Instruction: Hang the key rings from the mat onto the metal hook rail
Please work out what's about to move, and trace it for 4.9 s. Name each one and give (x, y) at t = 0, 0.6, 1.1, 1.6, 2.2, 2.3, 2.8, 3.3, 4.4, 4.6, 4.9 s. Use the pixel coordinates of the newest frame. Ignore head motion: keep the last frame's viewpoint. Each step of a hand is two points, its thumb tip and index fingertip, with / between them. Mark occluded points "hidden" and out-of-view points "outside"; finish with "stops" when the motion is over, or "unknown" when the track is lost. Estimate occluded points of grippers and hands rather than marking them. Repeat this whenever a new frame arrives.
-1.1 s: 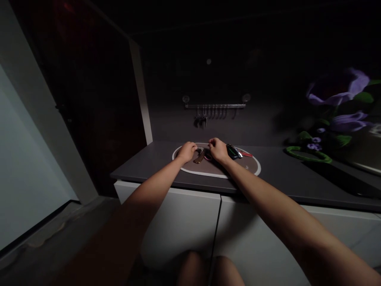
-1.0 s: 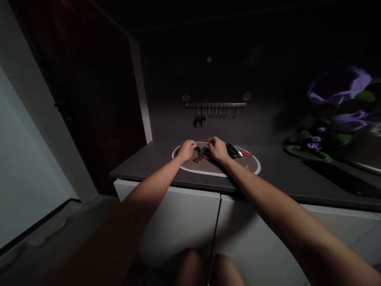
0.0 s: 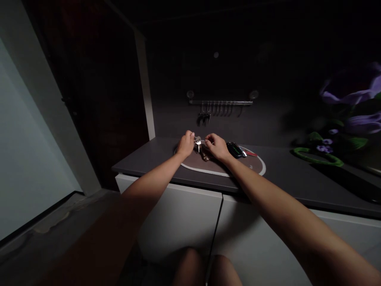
key ring with brown strap: (201, 149) (202, 148) (201, 148) (204, 152) (199, 149) (200, 150) (206, 134) (214, 119) (210, 122) stops
left hand: (193, 133)/(194, 137) (195, 132)/(195, 136) (194, 134)/(195, 137) (201, 137)/(202, 142) (197, 133)/(198, 139) (198, 134)/(199, 139) (198, 136)/(199, 140) stops
right hand: (206, 140)/(204, 139) (202, 142)/(200, 140) (202, 141)/(202, 141) (204, 137)/(206, 139) (203, 137)/(204, 138) (203, 137)/(204, 138) (212, 124)/(213, 127) (217, 109)/(217, 112) unknown

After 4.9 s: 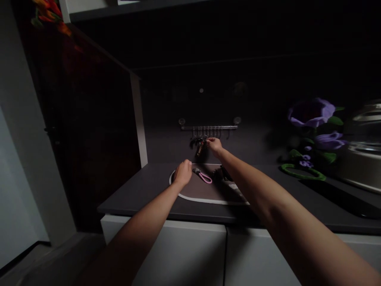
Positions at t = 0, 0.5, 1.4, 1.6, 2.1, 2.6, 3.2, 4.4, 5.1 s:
key ring with pink loop: (204, 176) (204, 176) (204, 176) (204, 176) (200, 175) (194, 171) (198, 171) (198, 166) (204, 173)
left hand: (190, 162)/(191, 166) (189, 164)/(191, 165) (194, 172)/(197, 170) (195, 173)/(197, 172) (192, 165)/(193, 167) (190, 159)/(192, 160) (196, 159)/(198, 160) (191, 154)/(191, 157) (199, 157)/(197, 158)
right hand: (205, 140)/(205, 140) (206, 144)/(205, 141) (209, 166)/(205, 164) (209, 166)/(204, 164) (209, 166)/(205, 163) (208, 165)/(204, 163) (193, 178)/(195, 161) (205, 167)/(200, 161) (202, 162)/(202, 162)

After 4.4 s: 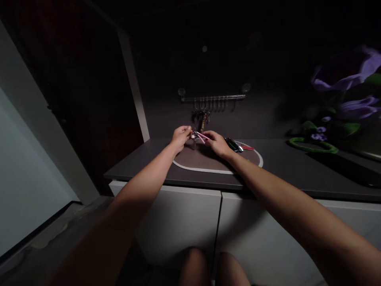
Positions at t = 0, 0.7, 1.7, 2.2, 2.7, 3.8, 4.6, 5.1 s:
key ring with pink loop: (198, 137) (204, 144) (218, 130) (213, 116) (213, 117) (213, 121) stops
left hand: (192, 126)/(192, 130) (200, 129)/(198, 130) (203, 140)/(203, 144) (203, 142)/(202, 146) (202, 141)/(202, 146) (201, 146)/(201, 145) (212, 150)/(211, 150) (204, 145)/(205, 147)
right hand: (206, 140)/(201, 135) (203, 134)/(203, 134) (218, 120)/(220, 121) (215, 108)/(215, 108) (214, 109)/(214, 108) (223, 114)/(222, 113) (232, 136)/(226, 132) (230, 137)/(225, 134)

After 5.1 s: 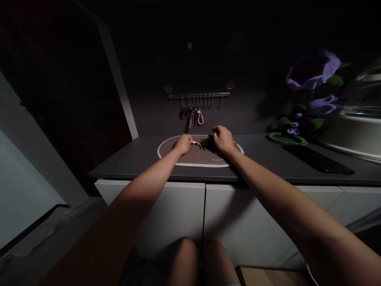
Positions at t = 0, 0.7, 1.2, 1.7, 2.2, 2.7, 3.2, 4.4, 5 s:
key ring with dark keys: (199, 144) (195, 141) (194, 139) (196, 136) (200, 137) (202, 136) (209, 135) (205, 111) (202, 112)
left hand: (192, 141)/(193, 143) (186, 130)/(187, 132) (184, 127)/(187, 129) (188, 127)/(191, 130) (189, 125)/(191, 128) (193, 130)/(194, 132) (200, 137)/(198, 139) (194, 138)/(194, 141) (194, 137)/(194, 142)
right hand: (215, 132)/(211, 130) (212, 134)/(208, 132) (208, 134)/(204, 133) (198, 138)/(198, 137) (202, 133)/(201, 133) (207, 128)/(205, 130) (209, 124)/(209, 128) (206, 100)/(204, 105) (206, 101)/(204, 106)

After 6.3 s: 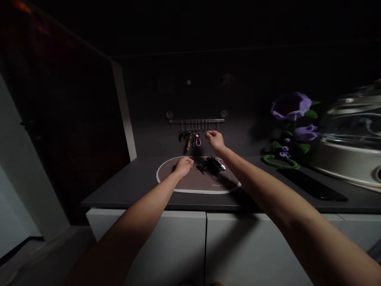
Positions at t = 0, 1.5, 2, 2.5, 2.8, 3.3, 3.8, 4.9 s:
key ring with silver keys: (201, 168) (196, 167) (197, 163) (200, 161) (201, 160) (202, 161) (205, 161) (209, 137)
left hand: (192, 162)/(193, 163) (199, 164)/(198, 165) (198, 157)/(197, 156) (200, 154)/(197, 154) (201, 155)/(199, 155) (202, 158)/(200, 158) (205, 158)/(203, 157) (193, 149)/(193, 154)
right hand: (207, 134)/(205, 133) (209, 158)/(206, 157) (208, 158)/(204, 157) (203, 159)/(202, 157) (205, 157)/(204, 158) (207, 155)/(206, 157) (207, 154)/(206, 157) (209, 126)/(211, 129)

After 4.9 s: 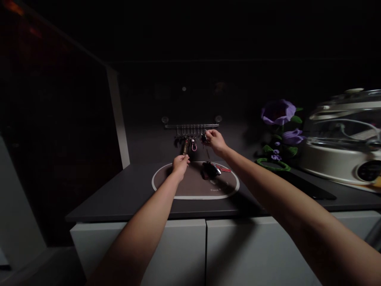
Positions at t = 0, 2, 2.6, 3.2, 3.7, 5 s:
key ring with dark green fob: (210, 170) (210, 170) (210, 170) (210, 170) (207, 169) (192, 163)
left hand: (189, 154)/(189, 158) (189, 160)/(190, 165) (198, 164)/(197, 165) (210, 177)/(202, 173) (199, 170)/(195, 174) (180, 151)/(189, 150)
right hand: (205, 130)/(207, 134) (199, 136)/(199, 136) (203, 141)/(203, 138) (213, 161)/(209, 159) (213, 162)/(208, 160) (206, 161)/(204, 161)

